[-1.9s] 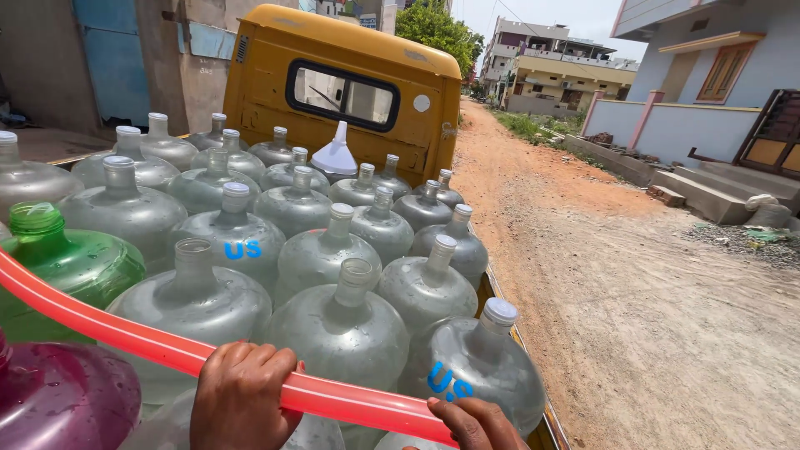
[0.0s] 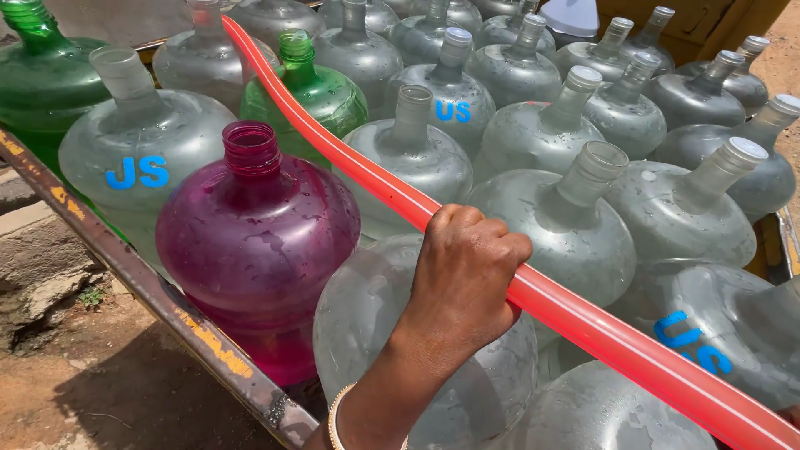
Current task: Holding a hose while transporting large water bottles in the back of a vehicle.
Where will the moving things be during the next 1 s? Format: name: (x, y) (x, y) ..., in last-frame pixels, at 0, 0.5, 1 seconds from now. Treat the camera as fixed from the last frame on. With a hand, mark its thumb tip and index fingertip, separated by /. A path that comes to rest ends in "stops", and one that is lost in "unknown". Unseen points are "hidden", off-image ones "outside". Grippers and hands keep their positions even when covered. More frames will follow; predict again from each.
red hose with white stripes: (419, 210) (410, 204) (401, 209)
left hand: (510, 275)/(504, 276) (510, 286)/(502, 281) (544, 260)/(533, 256)

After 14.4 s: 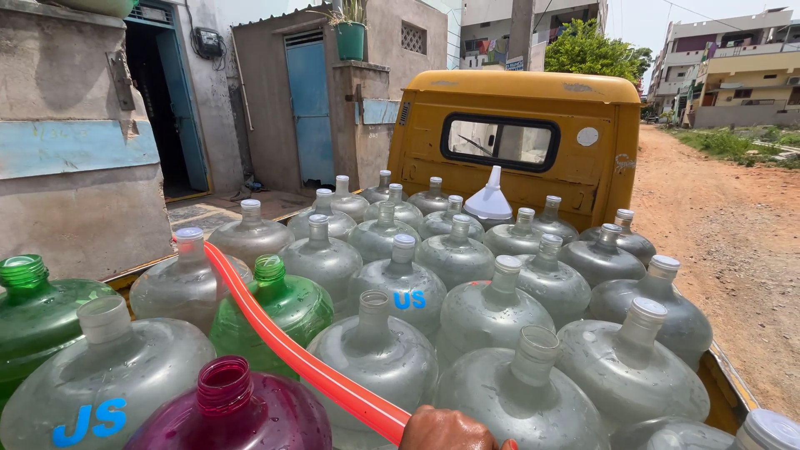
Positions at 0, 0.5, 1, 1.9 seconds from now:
red hose with white stripes: (362, 405) (369, 399) (387, 406) (403, 403)
left hand: (509, 438)/outside (514, 442)/outside (521, 436)/outside (531, 428)/outside

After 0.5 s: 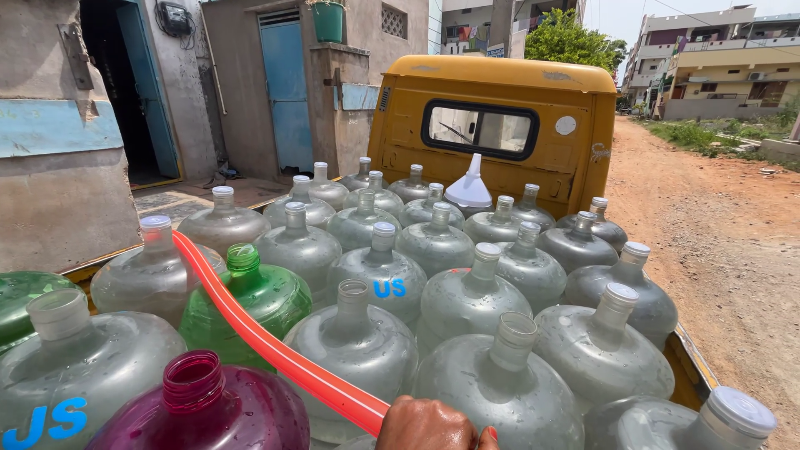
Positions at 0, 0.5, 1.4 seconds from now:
red hose with white stripes: (344, 397) (363, 403) (378, 401)
left hand: (488, 437)/outside (493, 431)/outside (503, 423)/(477, 447)

